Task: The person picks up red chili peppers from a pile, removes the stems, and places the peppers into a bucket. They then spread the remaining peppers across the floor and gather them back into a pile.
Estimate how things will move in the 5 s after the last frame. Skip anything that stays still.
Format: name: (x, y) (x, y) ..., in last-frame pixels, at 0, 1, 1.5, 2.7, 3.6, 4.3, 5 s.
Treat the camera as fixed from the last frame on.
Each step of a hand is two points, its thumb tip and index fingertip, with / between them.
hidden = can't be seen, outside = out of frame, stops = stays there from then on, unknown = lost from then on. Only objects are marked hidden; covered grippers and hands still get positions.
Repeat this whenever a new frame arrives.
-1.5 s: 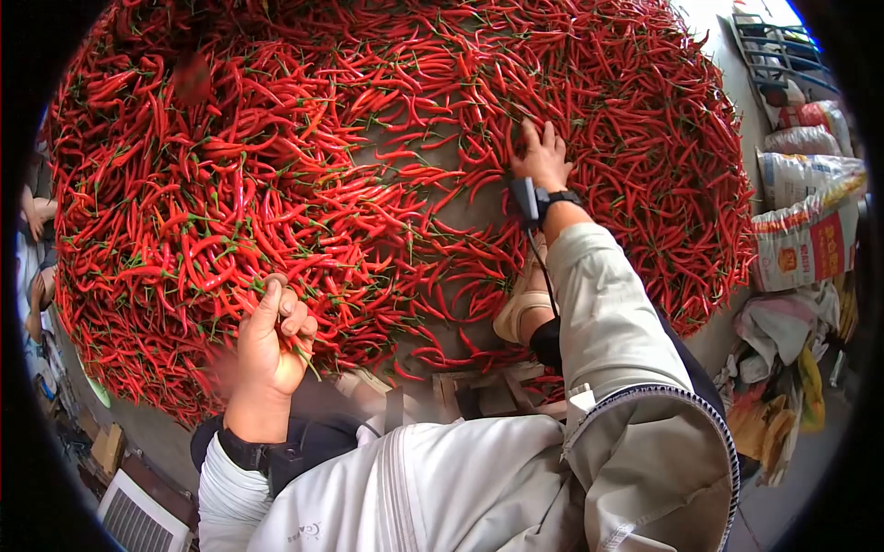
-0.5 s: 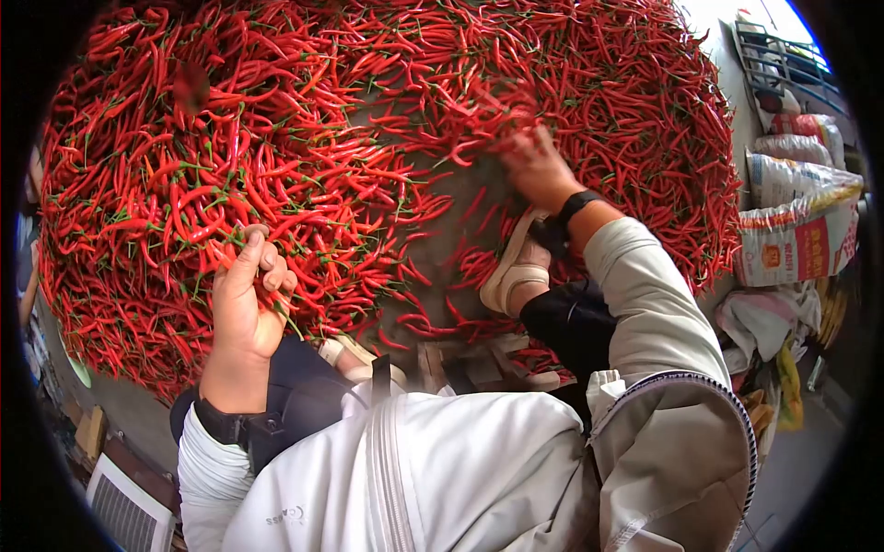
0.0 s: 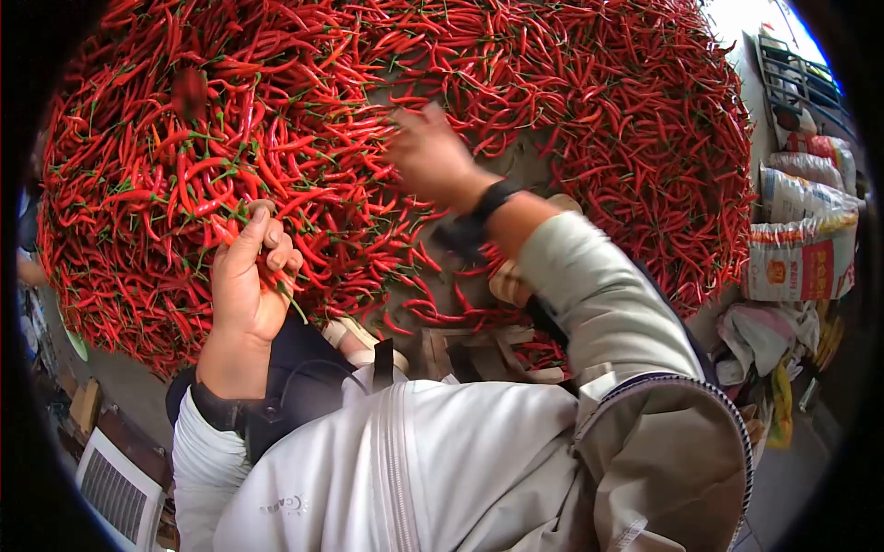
bunch of red chili peppers with green stems: (265, 251) (254, 258) (250, 262) (258, 251) (262, 238) (281, 236) (273, 240)
spread pile of red chili peppers: (608, 124) (601, 120) (600, 113) (605, 106) (585, 116) (640, 120) (622, 119)
left hand: (258, 209)/(266, 206) (250, 216)/(255, 211) (242, 219)/(250, 218) (257, 212)/(263, 207) (251, 203)/(260, 209) (258, 214)/(273, 204) (259, 202)/(262, 193)
right hand: (409, 166)/(399, 152) (390, 145)/(377, 124) (453, 132)/(438, 115) (536, 110)/(544, 112) (422, 132)/(415, 122) (386, 145)/(388, 113) (559, 173)/(543, 158)

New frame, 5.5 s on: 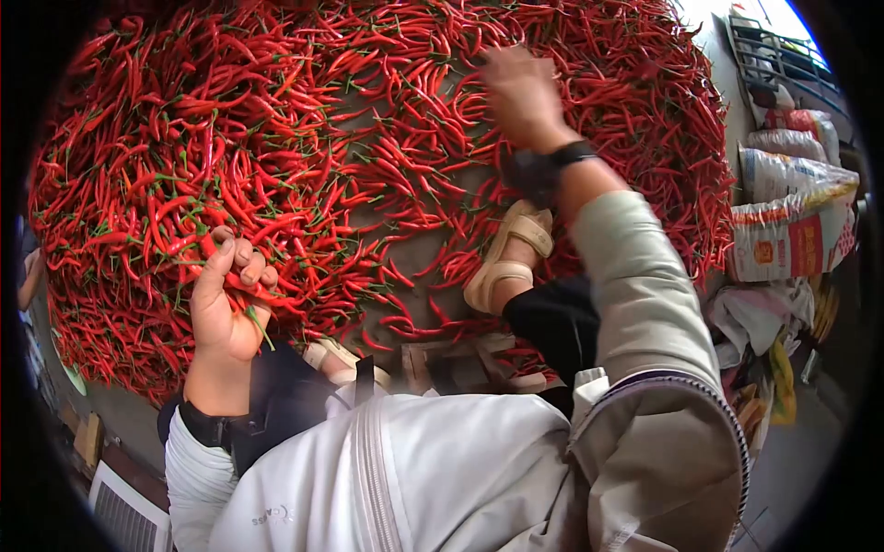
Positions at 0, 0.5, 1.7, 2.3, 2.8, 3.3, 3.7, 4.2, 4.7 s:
bunch of red chili peppers with green stems: (240, 279) hidden (223, 289) (222, 292) (216, 293) (210, 294) (217, 296) (214, 290) (230, 280)
spread pile of red chili peppers: (594, 124) (605, 123) (606, 106) (611, 110) (611, 128) (606, 117) (594, 113) (578, 126) (578, 126)
slender curved red chili pepper: hidden hidden (471, 203) (471, 203) (471, 203) (471, 203) (471, 203) (456, 185) (221, 265)
right hand: (503, 96)/(492, 78) (472, 121)/(482, 88) (537, 146)/(534, 135) (579, 120)/(576, 105) (497, 239)/(503, 229) (595, 198)/(598, 192) (623, 174)/(631, 168) (476, 187)/(474, 182) (267, 287)/(231, 214)

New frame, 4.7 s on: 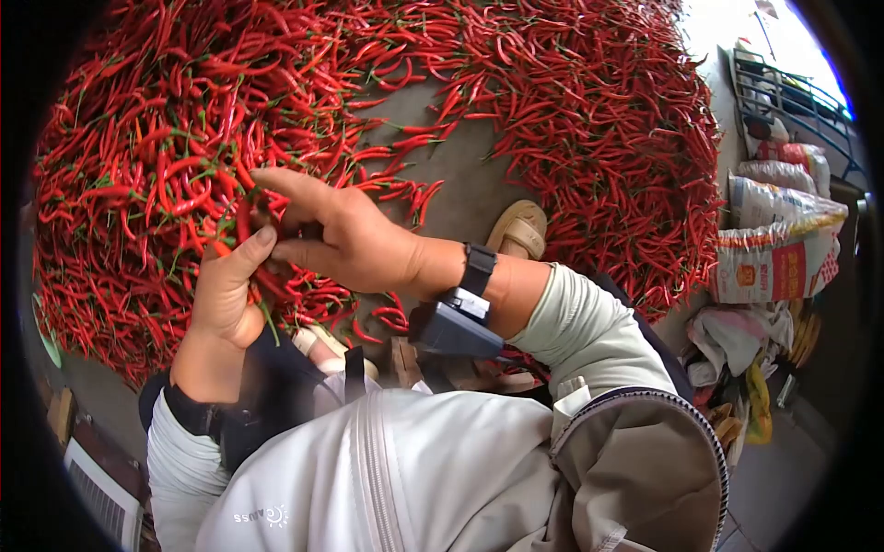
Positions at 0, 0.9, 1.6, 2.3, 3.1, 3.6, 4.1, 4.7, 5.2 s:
bunch of red chili peppers with green stems: (246, 241) (270, 235) (293, 233) (303, 210) (292, 235) stops
spread pile of red chili peppers: (601, 138) (607, 132) (614, 156) (611, 134) (628, 155) (625, 153) (606, 148) (633, 135) (637, 144)
left hand: (269, 226)/(270, 204) (254, 206)/(264, 194) (275, 200)/(286, 191) (294, 180)/(300, 172) (276, 203)/(286, 191) stops
right hand: (287, 251)/(262, 170) (565, 208)/(540, 187) (580, 129)/(583, 106) (541, 97)/(548, 70) (445, 227)/(430, 203) (499, 126)/(503, 122) (547, 135)/(545, 122) (491, 160)/(491, 140) (571, 123)/(568, 101)

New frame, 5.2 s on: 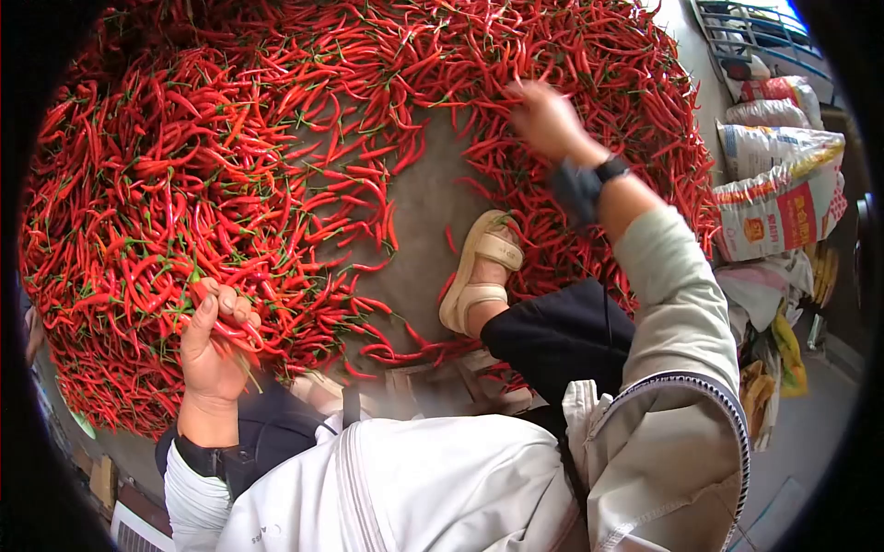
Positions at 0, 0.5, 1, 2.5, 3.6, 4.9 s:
bunch of red chili peppers with green stems: (228, 324) (221, 327) (223, 324) (228, 324) (149, 365) (165, 354)
spread pile of red chili peppers: (580, 131) (593, 115) (595, 110) (606, 121) (523, 126) (484, 146)
left hand: (207, 299)/(212, 284) (201, 302)/(204, 287) (205, 298)/(208, 284) (209, 296)/(212, 285) (128, 346)/(130, 332) (142, 329)/(149, 321)
right hand: (514, 118)/(506, 94) (480, 219)/(476, 190) (547, 124)/(543, 112) (604, 39)/(599, 22) (286, 288)/(263, 268) (441, 162)/(446, 141)

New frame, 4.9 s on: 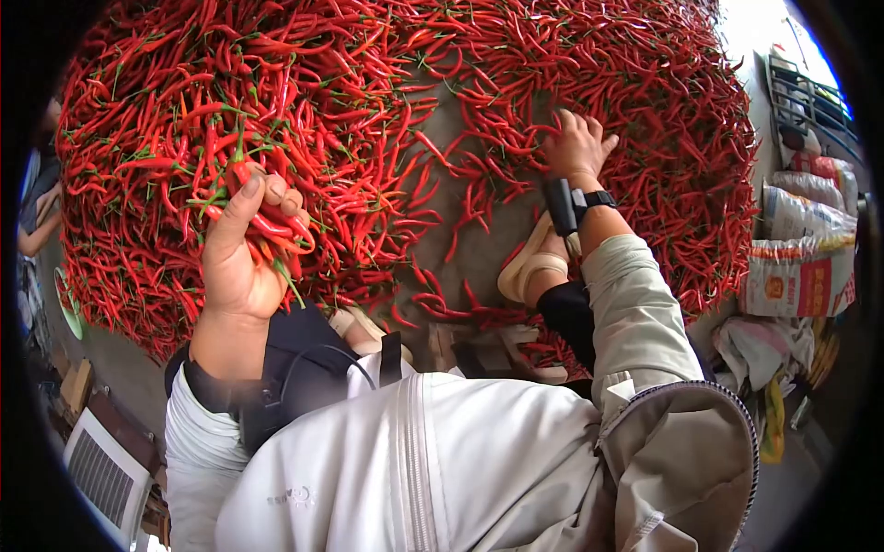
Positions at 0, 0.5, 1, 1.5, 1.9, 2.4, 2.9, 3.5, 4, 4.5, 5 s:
bunch of red chili peppers with green stems: (265, 218) (299, 206) (303, 204) (309, 217) (305, 208) (302, 223) (285, 219) (286, 231) stops
spread pile of red chili peppers: (622, 131) (640, 147) (623, 142) stops
red chili pepper with long stem: hidden hidden hidden (468, 130) (321, 203) hidden hidden hidden hidden hidden hidden
orange-red chili pepper: hidden hidden hidden hidden (462, 162) (455, 141) (308, 217) (317, 242) (314, 244) stops
left hand: (248, 179)/(256, 176) (284, 165)/(294, 166) (293, 167)/(300, 168) (308, 183)/(313, 177) (310, 190)/(316, 174) (310, 194)/(312, 181) (277, 185)/(281, 174) (289, 191)/(281, 189) (291, 192)/(285, 191) stops
right hand: (549, 138)/(557, 121) (486, 205)/(500, 181) (425, 185)/(422, 176) (459, 149)/(461, 142) (348, 212)/(349, 195) (450, 164)/(451, 151) (373, 236)/(370, 222) (481, 186)/(485, 175) (465, 191)/(472, 190) (489, 177)/(489, 176) (482, 181)/(483, 178)

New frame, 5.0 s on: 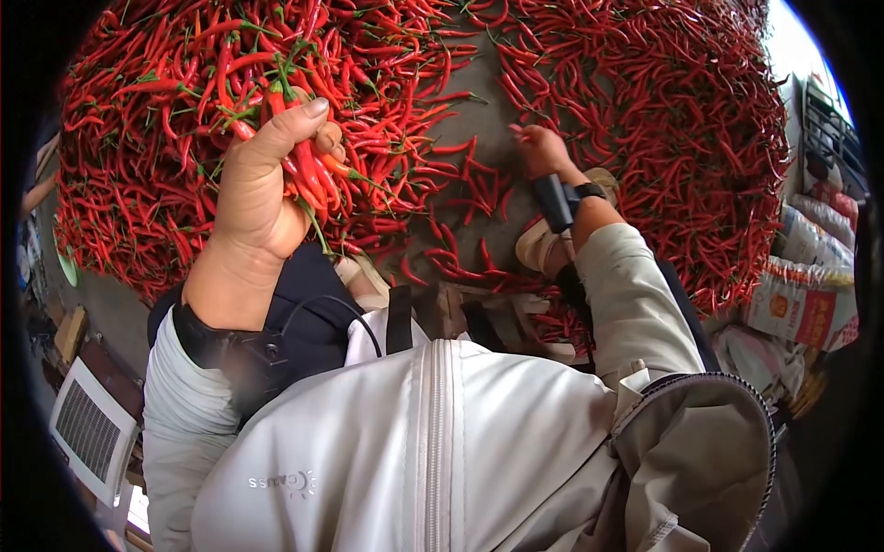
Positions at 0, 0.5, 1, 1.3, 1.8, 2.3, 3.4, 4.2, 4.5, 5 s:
bunch of red chili peppers with green stems: (301, 155) (302, 157) (281, 162) (280, 158) (278, 164) (247, 160) (260, 158) (285, 148) (285, 147) (338, 145)
orange-red chili pepper: (334, 166) (333, 167) (304, 170) (299, 164) (303, 176) (274, 165) (291, 163) (331, 146) (326, 143) (362, 152)
red chili pepper with green stem: hidden hidden hidden hidden hidden hidden hidden hidden (449, 92) (485, 58)
left hand: (312, 105)/(314, 106) (312, 107)/(315, 111) (287, 115)/(290, 114) (284, 112)/(288, 111) (280, 114)/(283, 116) (247, 104)/(248, 111) (260, 107)/(261, 115) (293, 99)/(290, 106) (290, 100)/(292, 97) (354, 107)/(352, 96)
right hand: (514, 139)/(515, 137) (475, 162)/(473, 153) (468, 95)/(469, 91) (420, 137)/(420, 133) (466, 231)/(463, 228) (491, 143)/(493, 139) (536, 145)/(526, 130) (489, 124)/(488, 116) (462, 125)/(455, 120) (452, 60)/(444, 56)

